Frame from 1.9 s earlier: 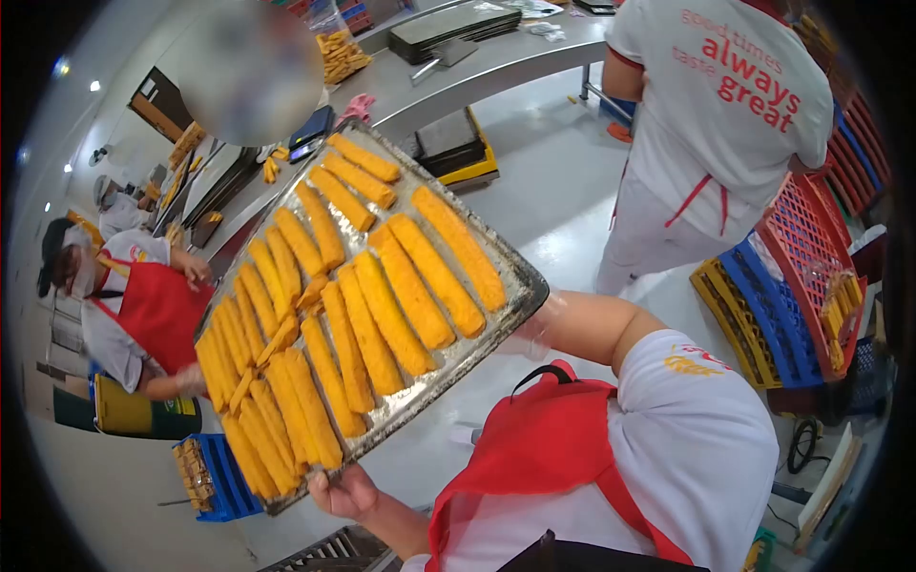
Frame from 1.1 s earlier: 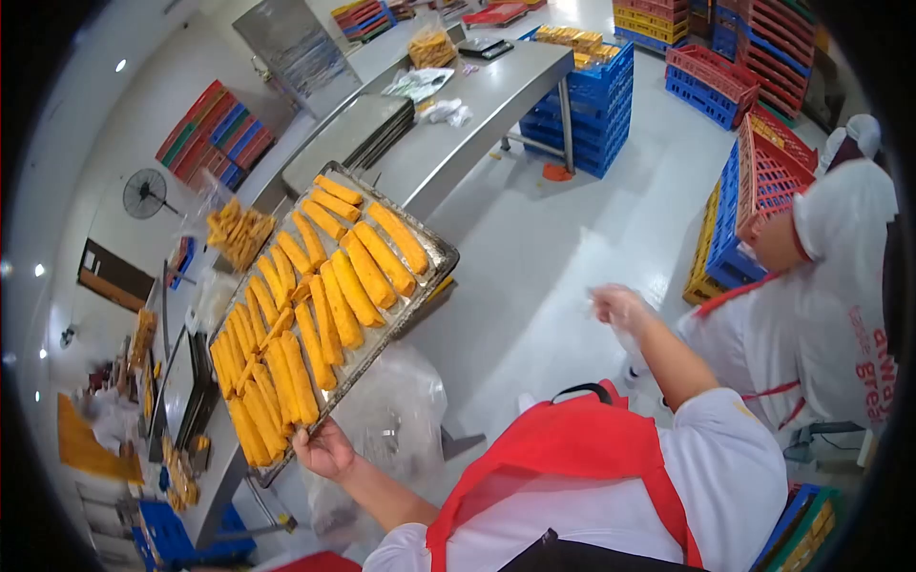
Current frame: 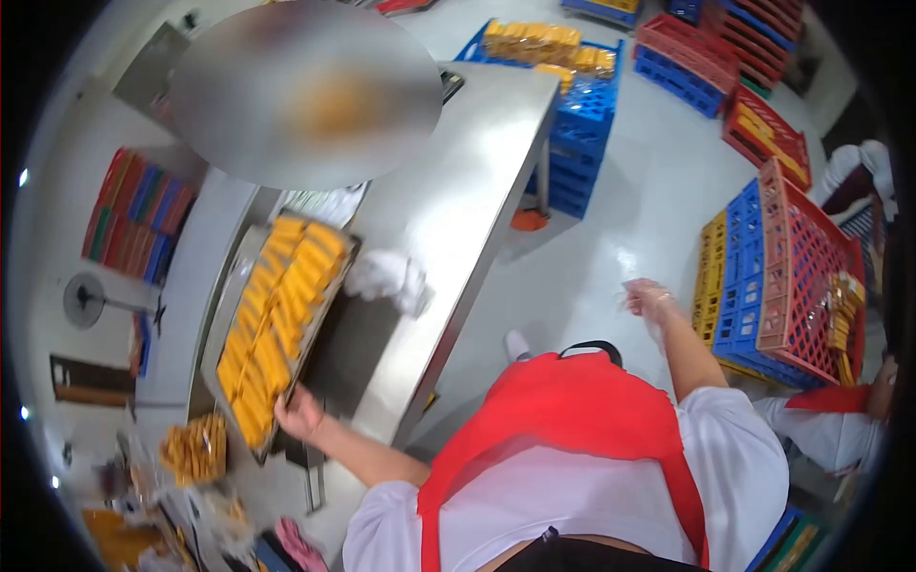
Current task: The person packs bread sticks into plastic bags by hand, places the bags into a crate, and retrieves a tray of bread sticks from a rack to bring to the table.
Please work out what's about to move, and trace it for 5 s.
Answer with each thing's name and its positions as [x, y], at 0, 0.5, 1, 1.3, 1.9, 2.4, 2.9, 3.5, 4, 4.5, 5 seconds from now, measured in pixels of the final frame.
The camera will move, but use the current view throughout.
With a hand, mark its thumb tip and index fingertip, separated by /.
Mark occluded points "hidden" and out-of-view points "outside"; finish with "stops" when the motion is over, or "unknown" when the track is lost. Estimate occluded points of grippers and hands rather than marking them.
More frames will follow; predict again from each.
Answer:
metal tray of bread sticks: [275, 326] [267, 323] [267, 209] stops
clear bag of bread sticks: hidden [587, 67] [587, 67] [587, 67] [587, 67] [587, 67] [593, 73] [588, 79] [589, 81] [587, 45] [445, 14]
left hand: [279, 396]/[268, 379] [249, 350]/[244, 347] [408, 51]/[430, 37] [460, 59]/[467, 59] [467, 77]/[457, 76] [598, 75]/[594, 74] [597, 83]/[584, 86] [596, 82]/[584, 89] [597, 86]/[589, 91] [578, 34]/[579, 38] outside
right hand: [628, 281]/[629, 283] [617, 217]/[618, 222] [601, 84]/[601, 89] [604, 76]/[600, 81] [609, 59]/[607, 67] [679, 84]/[676, 90] [697, 93]/[696, 100] [690, 91]/[689, 97] [682, 87]/[681, 93] [667, 64]/[666, 71] [584, 19]/[578, 25]

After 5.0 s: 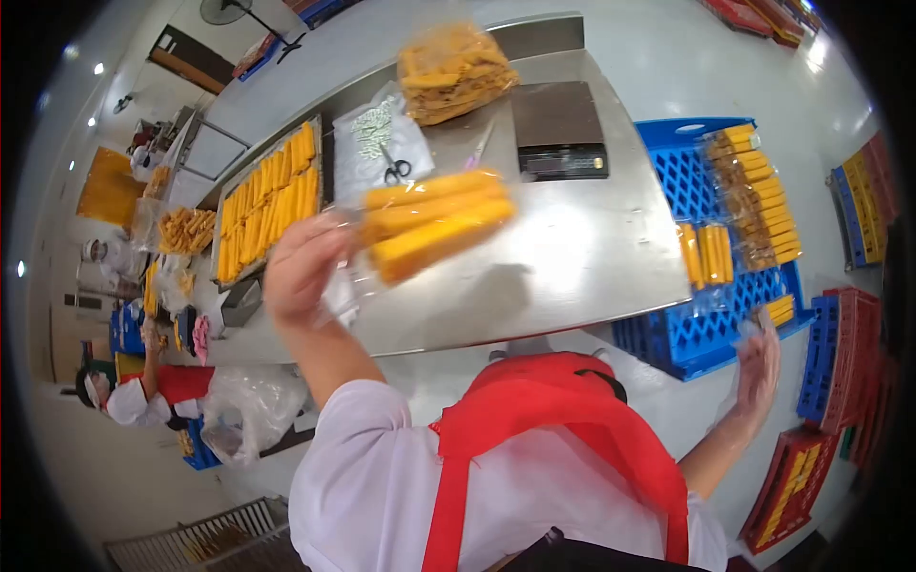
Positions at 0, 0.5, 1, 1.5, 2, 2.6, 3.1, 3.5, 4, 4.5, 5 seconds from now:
clear bag of bread sticks: [434, 223] [492, 150] [560, 108] stops
left hand: [340, 238]/[353, 249] [415, 130]/[418, 151] [540, 167]/[526, 154] [341, 285]/[345, 282] [324, 318]/[327, 311] [281, 312]/[285, 311] [259, 364]/[258, 362] [258, 363]/[260, 363] [267, 375]/[266, 374] [282, 402]/[282, 399] [279, 391]/[280, 389]
right hand: [771, 346]/[766, 326] [661, 301]/[663, 287] [724, 350]/[722, 339] [703, 281]/[692, 273] [669, 256]/[668, 260] [347, 215]/[357, 205] [282, 246]/[284, 242] [278, 249]/[282, 246] [242, 237]/[243, 233] [235, 267]/[237, 262] [212, 250]/[214, 244]

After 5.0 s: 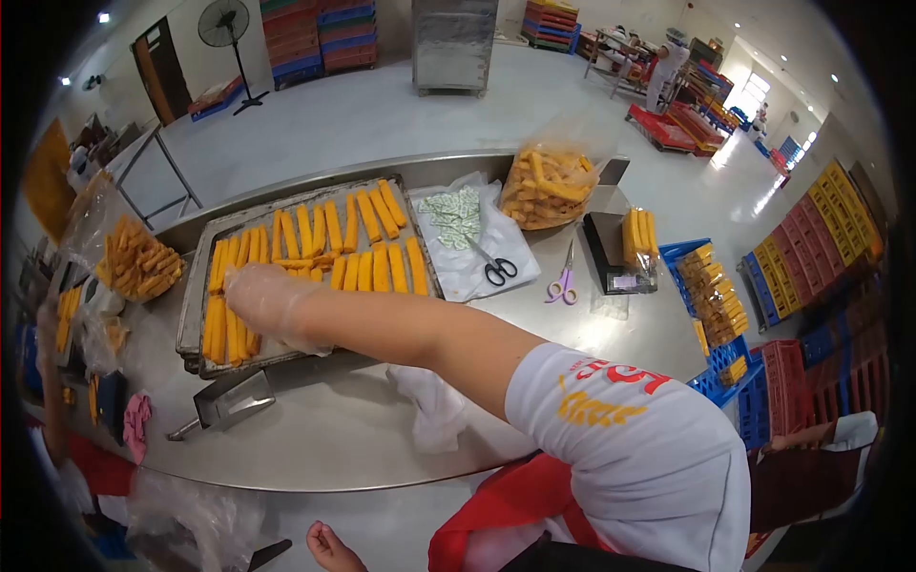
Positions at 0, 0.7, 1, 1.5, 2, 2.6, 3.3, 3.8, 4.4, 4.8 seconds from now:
clear bag of bread sticks: [640, 239] [640, 239] [640, 239] [640, 239] [640, 239] [643, 239] [626, 192] [661, 218] [665, 240] [688, 260]
single bread stick: hidden [670, 193] [665, 230] [669, 234] [669, 234] [669, 217] [758, 258] [736, 283] [738, 288] [697, 258]
left hand: [325, 528]/[322, 525] [364, 468]/[358, 461] [491, 423]/[483, 415] [520, 410]/[509, 401] [591, 274]/[583, 261] [647, 231]/[645, 233] [634, 203]/[625, 181] [660, 225]/[653, 201] [667, 249]/[662, 224] [678, 265]/[675, 243]
right hand: [253, 307]/[252, 298] [678, 211]/[673, 208] [673, 240]/[674, 235] [729, 237]/[731, 227] [703, 247]/[705, 236] [669, 231]/[664, 227] [761, 280]/[752, 265] [744, 304]/[731, 289] [745, 309]/[732, 296] [728, 324]/[724, 304]

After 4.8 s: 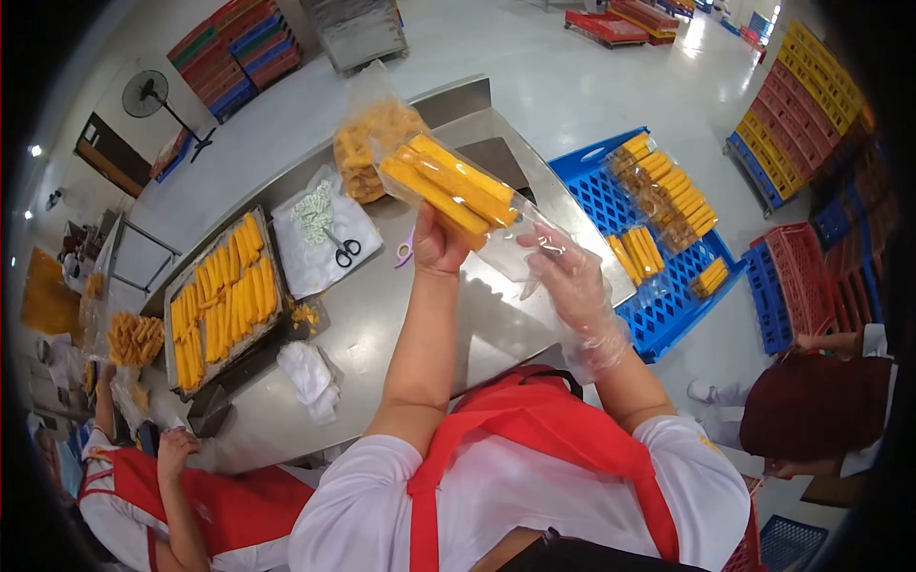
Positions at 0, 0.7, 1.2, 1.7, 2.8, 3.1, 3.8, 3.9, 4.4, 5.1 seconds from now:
clear bag of bread sticks: [451, 192] [434, 239] [427, 276] [409, 296] [394, 343] stops
single bread stick: [469, 183] [436, 229] [419, 265] [399, 285] [502, 252] [365, 303] [297, 351] [293, 344] [303, 316] [309, 319]
purple-handled scissors: [406, 249] [406, 249] [406, 249] [406, 249] [406, 249] [406, 249] [415, 226] [413, 227] [415, 230] [390, 270]
left hand: [425, 208]/[444, 174] [404, 250]/[425, 180] [352, 273]/[368, 227] [333, 310]/[344, 253] [344, 329]/[339, 322] [356, 320]/[364, 309] [292, 353]/[288, 342] [287, 347]/[285, 337] [298, 316]/[295, 308] [303, 322]/[298, 303]
right hand: [532, 261]/[526, 231] [502, 306]/[504, 265] [487, 310]/[480, 270] [471, 330]/[460, 297] [534, 254]/[532, 239] [397, 321]/[394, 295] [400, 254]/[404, 248] [405, 257]/[408, 253] [424, 256]/[428, 248] [391, 303]/[382, 259]

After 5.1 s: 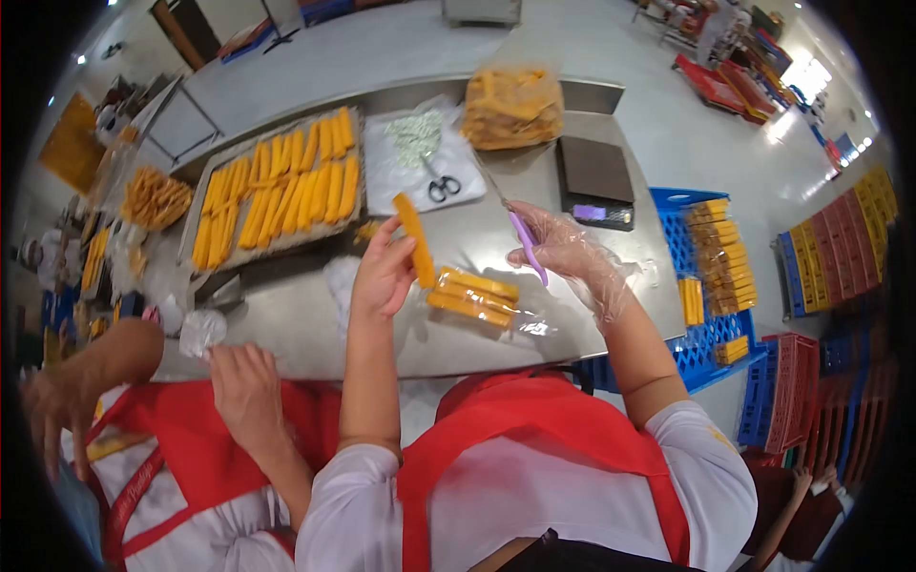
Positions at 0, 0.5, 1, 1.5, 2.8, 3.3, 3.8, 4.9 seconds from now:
clear bag of bread sticks: [475, 297] [475, 297] [475, 297] [475, 297] [488, 302] [505, 298] [515, 269] [593, 231]
single bread stick: [414, 240] [404, 264] [399, 276] [416, 247] [497, 288] hidden hidden hidden
purple-handled scissors: [518, 226] [454, 257] [539, 226] [530, 208] [550, 212] [550, 212] [550, 212] hidden
left hand: [407, 241]/[404, 218] [398, 263]/[397, 238] [394, 272]/[395, 253] [419, 252]/[414, 237] [449, 275]/[446, 261] [492, 310]/[476, 263] [536, 292]/[521, 214] [576, 193]/[610, 195]
right hand: [513, 258]/[512, 211] [471, 293]/[455, 241] [544, 242]/[542, 224] [527, 229]/[528, 212] [551, 321]/[540, 321] [567, 312]/[548, 314] [649, 250]/[649, 239] [641, 212]/[629, 202]

